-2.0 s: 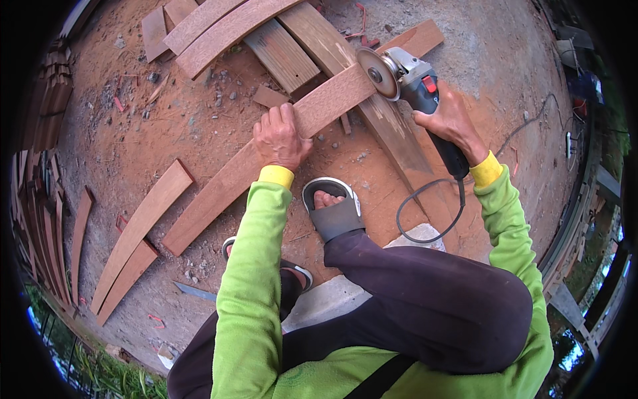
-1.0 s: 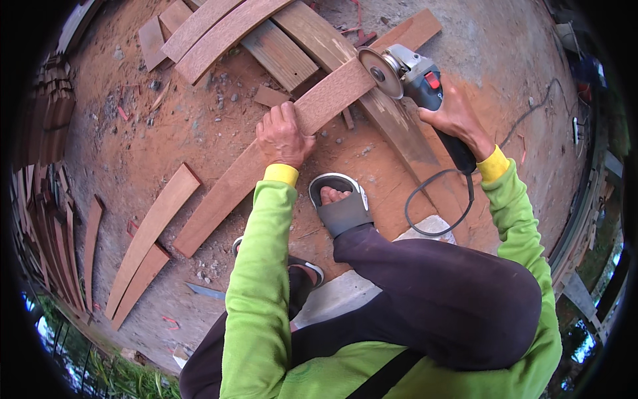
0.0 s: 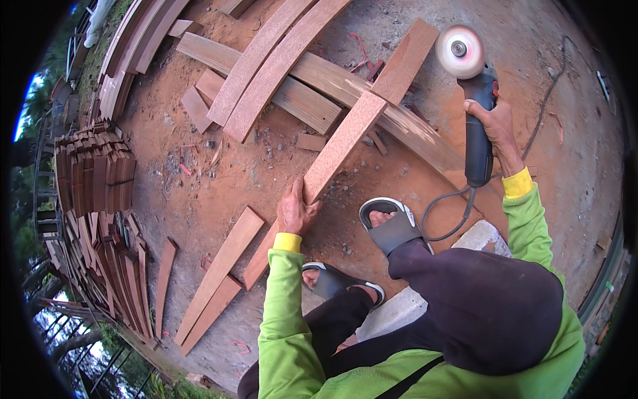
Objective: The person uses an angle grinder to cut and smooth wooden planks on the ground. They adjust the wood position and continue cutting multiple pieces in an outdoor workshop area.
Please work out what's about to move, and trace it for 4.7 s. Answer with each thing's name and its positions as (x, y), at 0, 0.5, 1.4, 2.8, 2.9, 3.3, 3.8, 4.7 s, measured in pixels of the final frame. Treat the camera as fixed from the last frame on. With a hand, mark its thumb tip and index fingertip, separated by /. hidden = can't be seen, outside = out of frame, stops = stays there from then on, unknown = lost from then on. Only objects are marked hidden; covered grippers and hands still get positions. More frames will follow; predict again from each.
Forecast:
corded angle grinder: (477, 100) (478, 105) (486, 105) (493, 105) (487, 102) (478, 102) (463, 93) (442, 82)
reddish-brown wooden plank: (311, 187) (309, 177) (267, 54) (269, 32) stops
short reddish wooden offcut: (407, 62) (407, 62) (407, 62) (372, 99) (360, 117) (333, 152) (209, 300) (343, 361)
left hand: (318, 203)/(301, 179) (318, 194)/(294, 168) (236, 149)/(200, 150) (368, 140)/(342, 110) (353, 163)/(328, 135) (333, 183)/(307, 166) (252, 317)/(233, 320) (377, 352)/(371, 363)
right hand: (467, 103)/(473, 102) (469, 108)/(473, 107) (477, 106)/(481, 104) (482, 102)/(484, 108) (476, 101)/(479, 109) (468, 95)/(467, 109) (441, 97)/(447, 107) (420, 85)/(432, 90)

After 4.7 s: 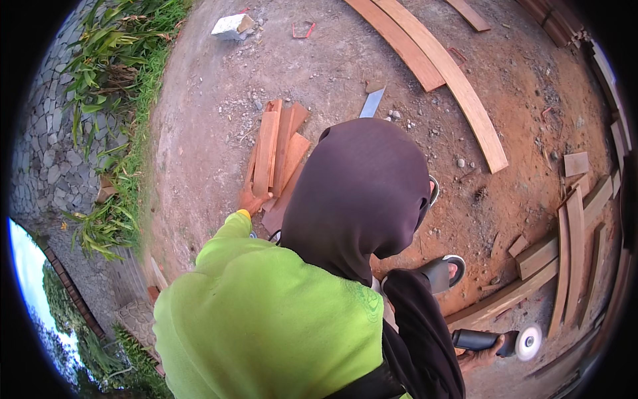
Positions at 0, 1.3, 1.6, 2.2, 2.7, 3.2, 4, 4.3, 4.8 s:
corded angle grinder: (498, 343) (483, 349) (478, 350) (466, 369) (467, 366) (464, 372) (461, 370) (464, 365) (465, 364)
long pale wooden plank: (449, 70) (425, 48) (432, 57) (518, 197) (514, 194) (520, 230) (512, 211) (505, 218) (502, 251)
left hand: (270, 196)/(250, 182) (442, 102)/(468, 94) (440, 93)/(461, 84) (509, 215)/(534, 211) (473, 117)/(495, 101) (481, 130)/(501, 117) (479, 146)/(498, 137) (486, 190)/(503, 181) (492, 245)/(507, 238)
right hand: (505, 332)/(496, 333) (489, 344)/(479, 344) (483, 345)/(480, 346) (470, 365)/(466, 364) (471, 363)/(466, 362) (470, 366)/(465, 366) (467, 367)/(461, 365) (468, 361)/(462, 360) (469, 360)/(464, 359)

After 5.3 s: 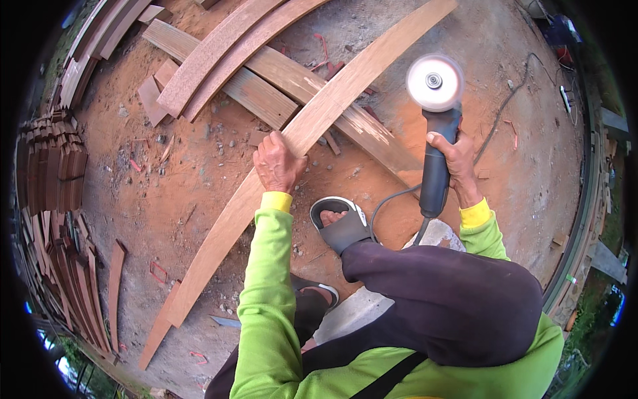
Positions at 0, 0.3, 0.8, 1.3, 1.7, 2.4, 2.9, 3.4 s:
corded angle grinder: (440, 132) (429, 131) (421, 127) (421, 125) (416, 124) (411, 124) stops
long pale wooden plank: (291, 143) (290, 145) (300, 137) (283, 154) (288, 150) stops
right hand: (431, 134)/(435, 132) (421, 138)/(427, 132) (415, 138)/(425, 117) (414, 141)/(422, 121) (412, 139)/(420, 113) (407, 137)/(416, 111) stops

